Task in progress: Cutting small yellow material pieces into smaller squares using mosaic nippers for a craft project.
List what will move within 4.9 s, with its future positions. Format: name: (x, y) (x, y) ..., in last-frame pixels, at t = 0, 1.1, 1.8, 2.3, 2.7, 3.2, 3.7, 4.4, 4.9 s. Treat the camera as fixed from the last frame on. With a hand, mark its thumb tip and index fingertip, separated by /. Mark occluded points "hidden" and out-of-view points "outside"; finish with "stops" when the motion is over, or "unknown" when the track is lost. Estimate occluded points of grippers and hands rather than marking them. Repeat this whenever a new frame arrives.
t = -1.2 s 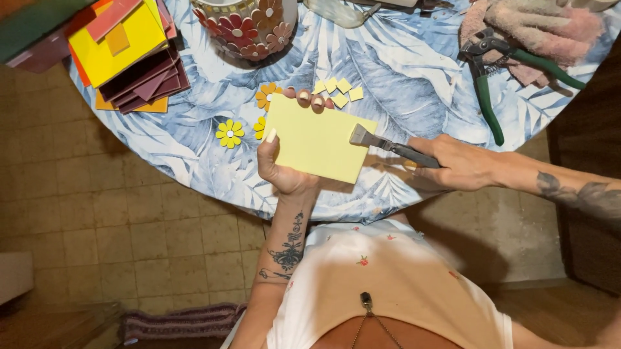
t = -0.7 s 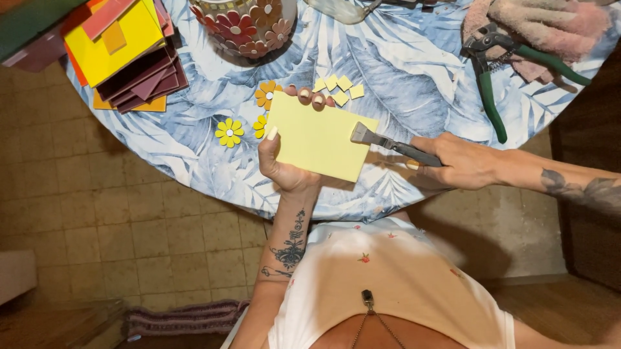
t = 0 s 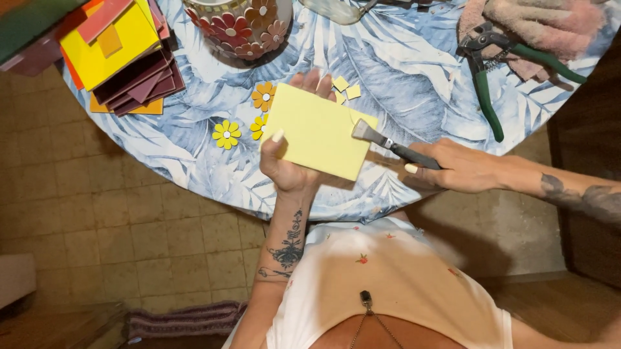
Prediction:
large pale yellow tile: (318, 132) (298, 146) (317, 142) (318, 108) (320, 114) (318, 112) (319, 114) stops
gray-handled tile pliers: (394, 146) (410, 155) (405, 156) (392, 146) (390, 149) (389, 150) (387, 151) stops
left hand: (286, 135)/(296, 73) (309, 153)/(324, 148) (320, 114)/(339, 112) (273, 120)/(294, 64) (284, 121)/(296, 72) (280, 133)/(295, 67) (264, 117)/(298, 71) (256, 120)/(297, 76) (258, 120)/(302, 81)
right hand: (409, 167)/(420, 174) (454, 170)/(398, 140) (448, 170)/(393, 144) (415, 173)/(387, 134) (424, 171)/(386, 138) (417, 171)/(387, 139) (409, 175)/(416, 169) (411, 175)/(416, 171) (409, 180)/(413, 176)

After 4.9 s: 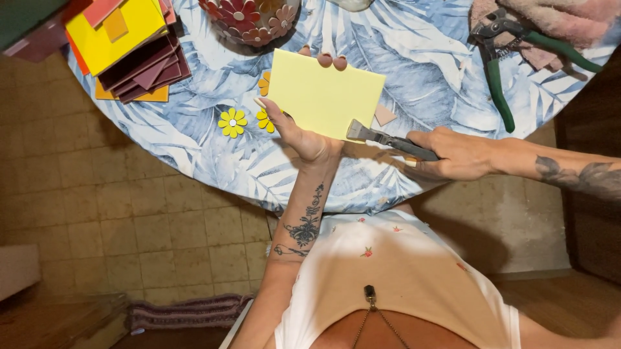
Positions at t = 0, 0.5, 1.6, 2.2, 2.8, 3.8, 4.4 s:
large pale yellow tile: (324, 95) (329, 96) (331, 94) (341, 93) (346, 86) (347, 103) (348, 100)
gray-handled tile pliers: (390, 141) (392, 142) (396, 137) (401, 137) (415, 129) (399, 136) (397, 135)
left hand: (261, 97)/(306, 57) (269, 98)/(310, 56) (267, 100)/(309, 52) (285, 90)/(322, 49) (298, 87)/(314, 44) (286, 90)/(326, 74) (290, 90)/(326, 72)
right hand: (414, 165)/(418, 161) (416, 167)/(422, 163) (438, 151)/(433, 156) (438, 155)/(440, 153) (434, 151)/(410, 123) (426, 154)/(438, 151) (433, 151)/(437, 148)

